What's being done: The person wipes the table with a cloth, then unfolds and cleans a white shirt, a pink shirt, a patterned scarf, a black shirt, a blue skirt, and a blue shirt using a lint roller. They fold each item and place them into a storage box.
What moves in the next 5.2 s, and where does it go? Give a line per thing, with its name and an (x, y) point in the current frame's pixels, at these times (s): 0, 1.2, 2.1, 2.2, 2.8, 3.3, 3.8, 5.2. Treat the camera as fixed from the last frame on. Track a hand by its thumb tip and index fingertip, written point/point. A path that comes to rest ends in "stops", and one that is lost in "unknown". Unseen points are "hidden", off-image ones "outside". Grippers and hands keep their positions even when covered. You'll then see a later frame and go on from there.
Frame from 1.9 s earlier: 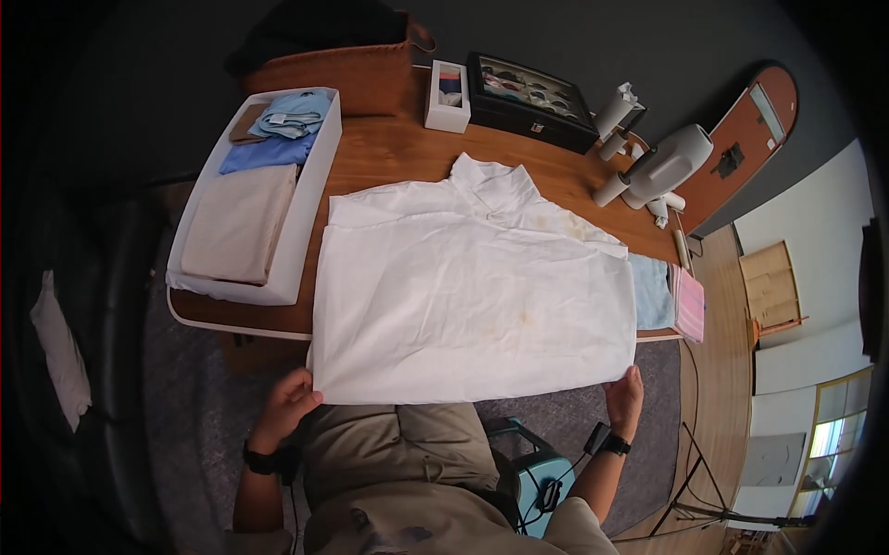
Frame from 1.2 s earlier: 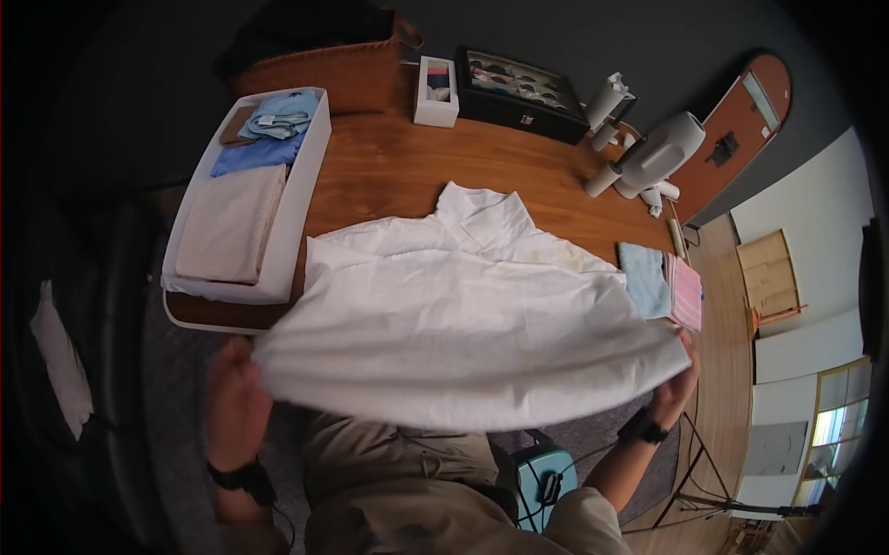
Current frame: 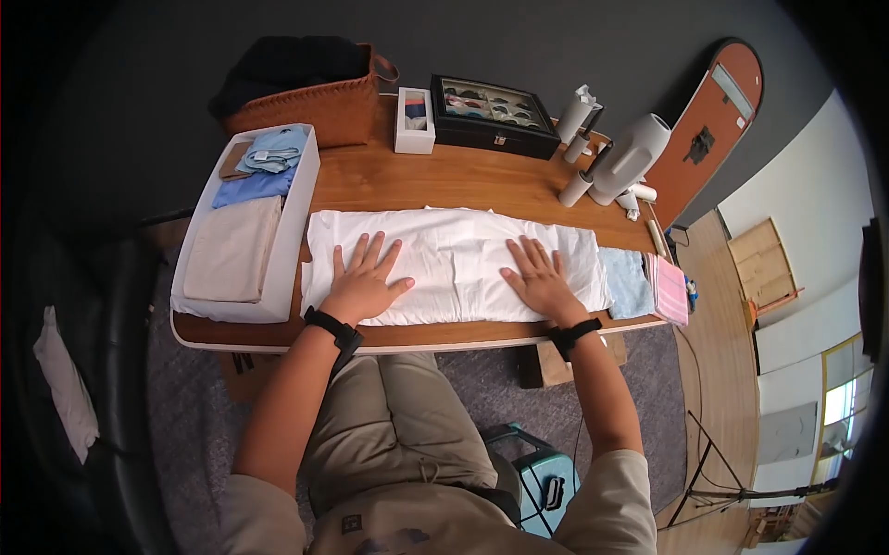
white collared shirt: (456, 266) (449, 306) (463, 291) (456, 294) (452, 298) (440, 294) (420, 298) (414, 305)
left hand: (410, 281)/(394, 243) (330, 366)/(335, 315) (288, 257)/(284, 235) (302, 269)/(290, 242) (472, 355)/(472, 298) (507, 320)/(492, 286) (485, 287)/(476, 283) (333, 324)/(298, 289)
right hand: (505, 272)/(515, 241) (601, 339)/(591, 316) (666, 241)/(663, 252) (623, 243)/(628, 251) (585, 287)/(599, 287) (581, 277)/(582, 247) (499, 287)/(513, 249) (462, 309)/(465, 270)

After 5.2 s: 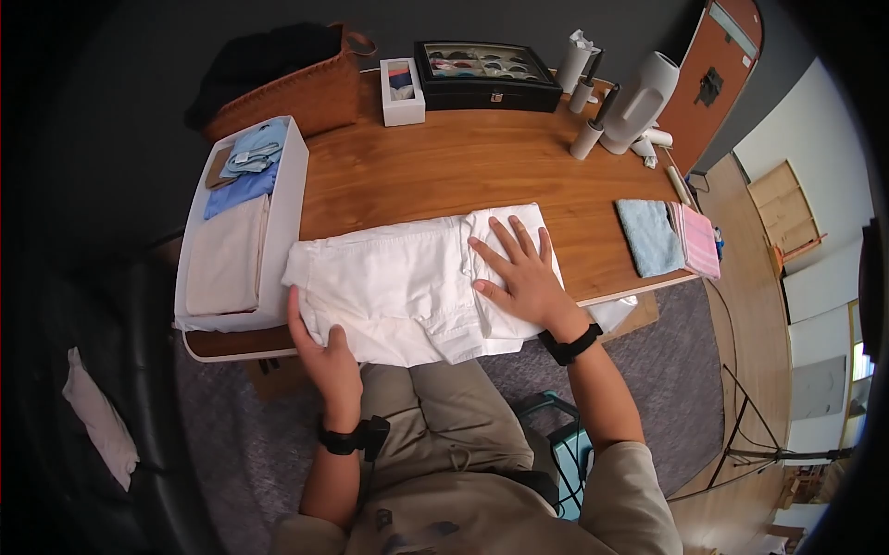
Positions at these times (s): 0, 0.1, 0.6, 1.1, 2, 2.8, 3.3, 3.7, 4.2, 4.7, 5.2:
white collared shirt: (421, 287) (433, 284) (454, 277) (452, 278) (471, 282) (469, 276) (461, 271) (441, 269) (463, 272) (462, 255) (391, 272)
left hand: (337, 321)/(295, 289) (349, 327)/(318, 277) (431, 321)/(438, 279) (418, 319)/(422, 276) (467, 328)/(461, 286) (472, 316)/(473, 262) (463, 312)/(462, 269) (454, 309)/(453, 279) (415, 282)/(404, 241) (486, 311)/(483, 275) (387, 266)/(404, 248)

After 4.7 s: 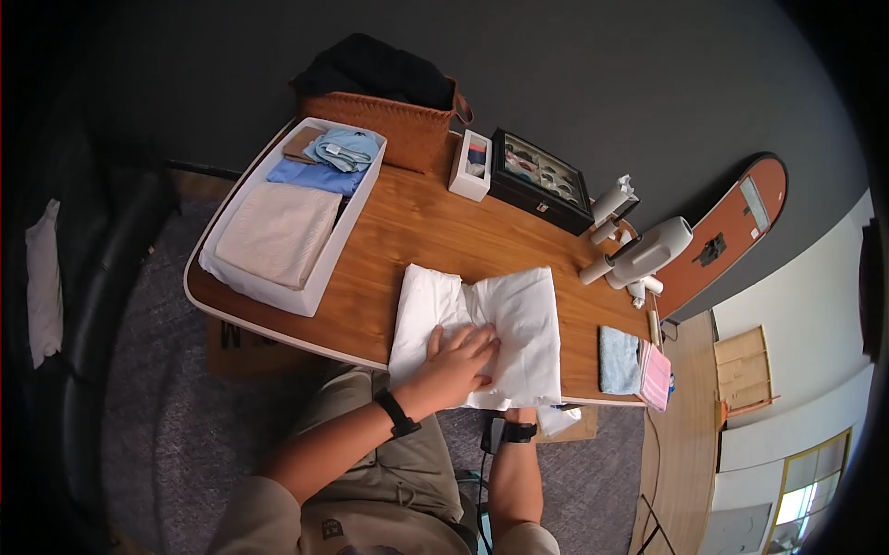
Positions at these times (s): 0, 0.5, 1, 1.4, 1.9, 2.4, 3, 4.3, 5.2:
white collared shirt: (481, 326) (428, 316) (434, 322) (428, 323) (445, 328) (446, 323) (449, 321) (435, 330) (427, 353)
left hand: (484, 376)/(493, 347) (425, 309)/(439, 301) (422, 359)/(437, 343) (400, 346)/(407, 359) (435, 294)/(431, 294) (435, 311)/(432, 311) (421, 296)/(429, 267) (408, 287)/(406, 279) (380, 370)/(408, 337)
right hand: (542, 335)/(518, 315) (424, 325)/(439, 286) (414, 346)/(429, 296) (408, 356)/(419, 306) (462, 324)/(479, 289) (431, 351)/(451, 304) (405, 362)/(431, 318) (423, 353)/(452, 311) (434, 382)/(453, 332)

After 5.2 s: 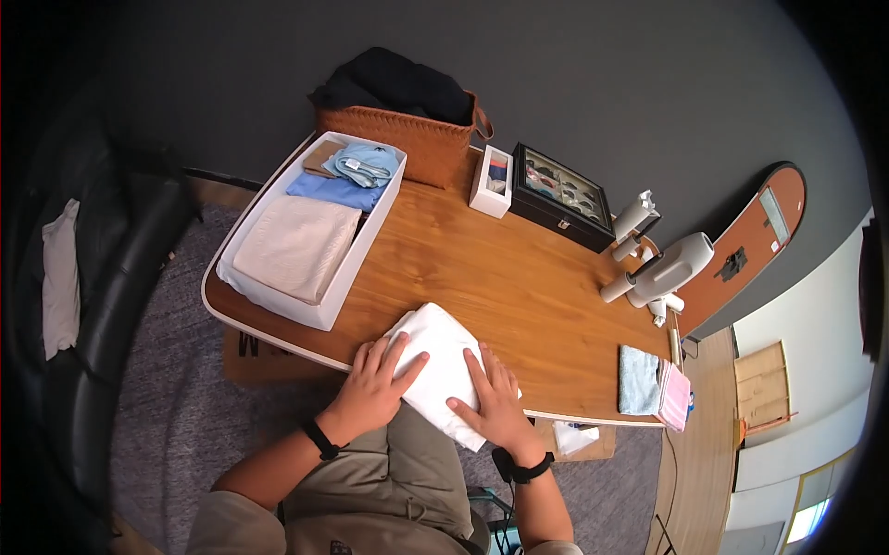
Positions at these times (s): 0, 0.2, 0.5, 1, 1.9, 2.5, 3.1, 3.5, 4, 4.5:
white collared shirt: (443, 372) (441, 384) (476, 407) (432, 359) (422, 238) (422, 215) stops
left hand: (396, 388)/(425, 355) (396, 383)/(421, 360) (406, 398)/(403, 365) (415, 399)/(419, 390) (392, 347)/(386, 316) (391, 346)/(386, 316) (393, 348)/(387, 319) (351, 251)/(346, 230) (336, 235)/(321, 207) (301, 229)/(323, 191)
right hand: (450, 401)/(470, 351) (459, 414)/(475, 366) (585, 375)/(525, 354) (454, 397)/(450, 382) (442, 267)/(444, 263) (443, 238)/(443, 240) (446, 292)/(457, 270) (451, 297)/(463, 271) (454, 297)/(466, 274) unknown

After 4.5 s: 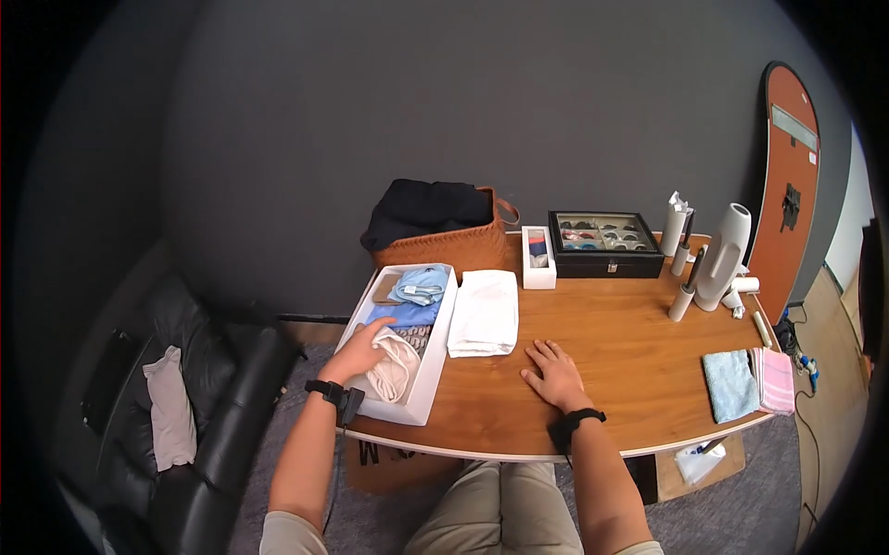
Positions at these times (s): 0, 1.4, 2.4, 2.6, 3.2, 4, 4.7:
pale pink garment: (389, 365) (565, 347) (598, 374) (596, 375) (611, 390) (594, 386) (548, 394)
left hand: (382, 350)/(391, 317) (537, 302)/(548, 302) (574, 374)/(577, 371) (570, 365)/(572, 351) (586, 380)/(603, 381) (529, 404)/(556, 399) (446, 452)/(448, 453)

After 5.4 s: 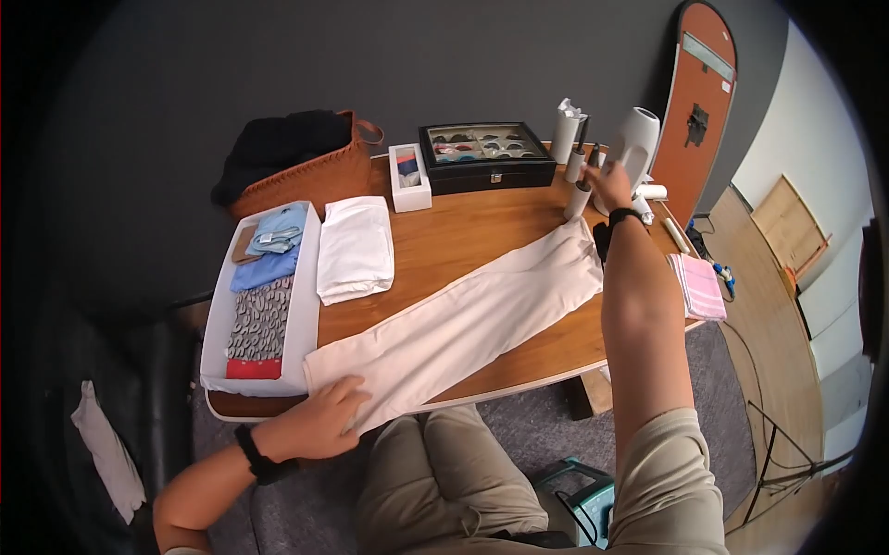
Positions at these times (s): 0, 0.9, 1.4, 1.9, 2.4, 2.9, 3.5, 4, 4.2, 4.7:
lint roller with dark handle: (579, 197) (426, 290) (338, 362) (441, 307) (513, 287) (384, 381) (541, 310) (589, 287) (492, 315) (467, 322)
left hand: (357, 435)/(364, 395) (394, 391)/(377, 351) (335, 391)/(329, 375) stops
right hand: (582, 166)/(607, 162) (462, 351)/(455, 346) (375, 418)/(360, 384) (466, 365)/(467, 331) (526, 334)/(531, 303) (422, 449)/(410, 405) (560, 360)/(568, 340) (602, 312)/(611, 313) (517, 348)/(529, 348) (490, 345)/(506, 353)

